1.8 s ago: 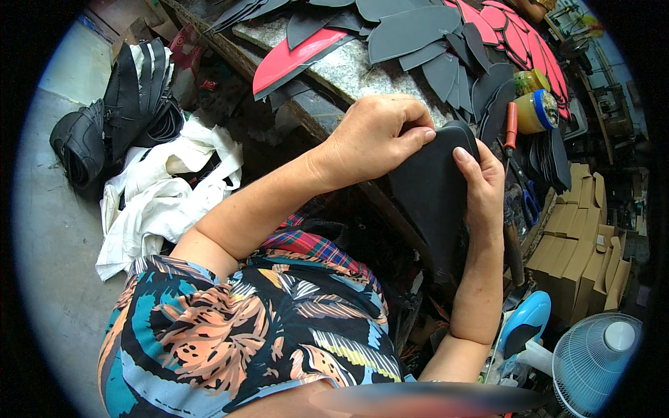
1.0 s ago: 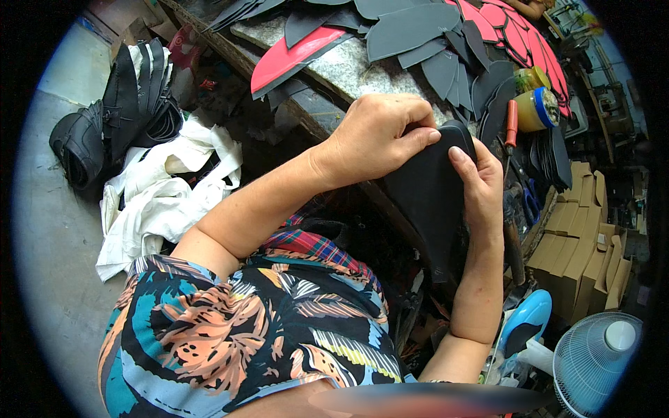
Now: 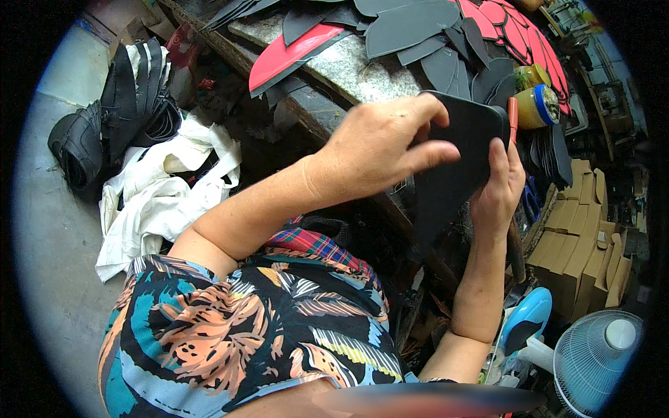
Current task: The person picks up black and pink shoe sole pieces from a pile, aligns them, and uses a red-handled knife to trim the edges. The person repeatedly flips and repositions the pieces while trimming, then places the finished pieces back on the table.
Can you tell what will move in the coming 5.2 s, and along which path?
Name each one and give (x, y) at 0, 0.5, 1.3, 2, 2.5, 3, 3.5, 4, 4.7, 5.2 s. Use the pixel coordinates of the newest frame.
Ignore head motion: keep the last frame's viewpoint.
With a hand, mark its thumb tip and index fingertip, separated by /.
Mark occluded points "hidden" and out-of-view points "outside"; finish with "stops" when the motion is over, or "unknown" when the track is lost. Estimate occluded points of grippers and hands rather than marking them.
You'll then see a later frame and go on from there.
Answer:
black and pink shoe piece: (455, 162) (445, 181) (405, 171) (405, 176) stops
red-handled knife: (513, 127) (513, 127) (558, 117) (529, 149) (516, 125) (510, 121) (499, 102) (508, 117) (508, 116) (504, 114)
left hand: (454, 157)/(435, 116) (432, 141)/(454, 104) (423, 128)/(427, 120) (429, 133)/(430, 124) (431, 126)/(433, 116) (429, 127)/(435, 118) (430, 122)/(436, 113) (429, 127)/(433, 118) (428, 127)/(431, 118) (427, 127)/(428, 115)
right hand: (498, 144)/(471, 126) (535, 141)/(529, 137) (549, 148)/(542, 144) (497, 137)/(499, 128) (483, 122)/(484, 117) (476, 125)/(480, 122) (460, 117)/(466, 113) (472, 116)/(474, 114) (470, 114)/(473, 113) (463, 113)/(467, 113)

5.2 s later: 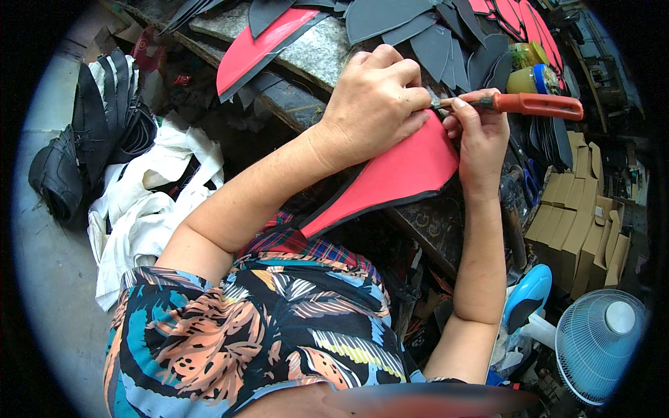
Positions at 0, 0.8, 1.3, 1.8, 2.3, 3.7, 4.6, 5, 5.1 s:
black and pink shoe piece: (400, 169) (401, 169) (401, 170) (403, 166) (394, 158) (430, 150) (416, 168) (406, 189) (423, 159)
red-handled knife: (508, 103) (510, 106) (508, 105) (525, 100) (498, 92) (523, 117) stops
left hand: (419, 114)/(420, 101) (417, 113)/(417, 105) (417, 113)/(417, 104) (415, 106)/(414, 98) (405, 94)/(406, 88) (417, 92)/(426, 87) (430, 115)/(425, 109) (430, 127)/(424, 122) (420, 90)/(416, 87)
right hand: (458, 97)/(463, 97) (460, 97)/(466, 96) (453, 99)/(460, 98) (479, 107)/(481, 105) (500, 120)/(508, 115) (465, 118)/(452, 116) (461, 117)/(452, 120) (443, 122)/(441, 119) (463, 117)/(468, 102)

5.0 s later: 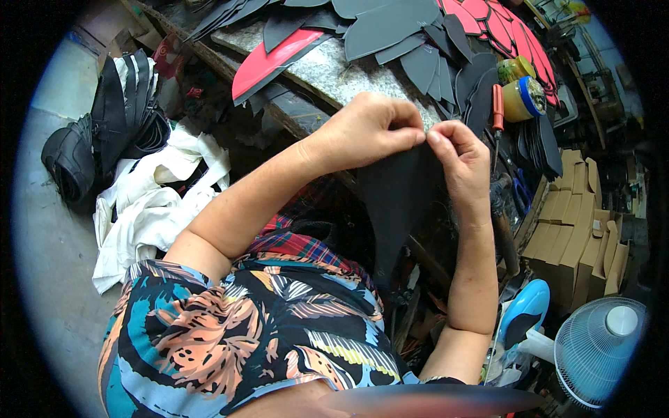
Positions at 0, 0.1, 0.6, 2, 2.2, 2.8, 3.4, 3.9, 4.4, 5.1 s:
black and pink shoe piece: (397, 193) (413, 165) (442, 88) (449, 135) (447, 129) (444, 131) (445, 135) stops
left hand: (418, 135)/(414, 132) (408, 102)/(406, 100) (390, 80)/(392, 75) (395, 104)/(396, 97) (393, 98)/(396, 91) (395, 100)/(391, 95) (400, 107)/(396, 100) (405, 107)/(401, 98) (409, 110)/(404, 102) (410, 109)/(410, 98)
right hand: (431, 132)/(430, 129) (449, 125)/(454, 112) (448, 144)/(432, 143) (453, 133)/(457, 125) (451, 129)/(454, 122) (441, 131)/(444, 123) stops

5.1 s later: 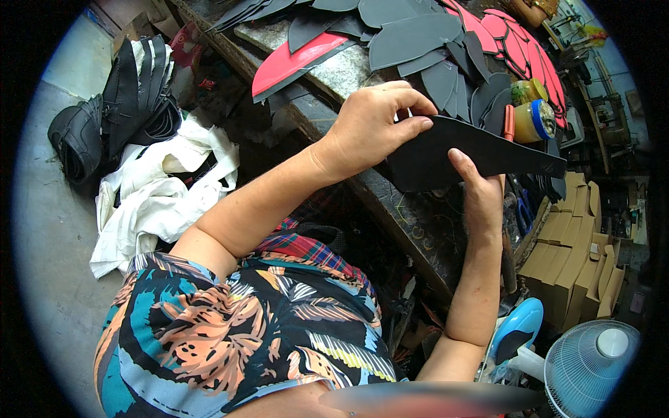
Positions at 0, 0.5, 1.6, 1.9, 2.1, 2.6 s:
black and pink shoe piece: (457, 153) (453, 156) (447, 169) (447, 168) (447, 167) (455, 146)
left hand: (427, 124)/(429, 112) (424, 123)/(423, 118) (437, 150)/(418, 140) (438, 146)/(421, 140) (440, 124)/(435, 122) (446, 120)/(441, 110)
right hand: (452, 149)/(456, 142) (447, 153)/(451, 146) (443, 159)/(447, 150) (457, 147)/(462, 135) (457, 143)/(463, 132) (480, 148)/(489, 126)

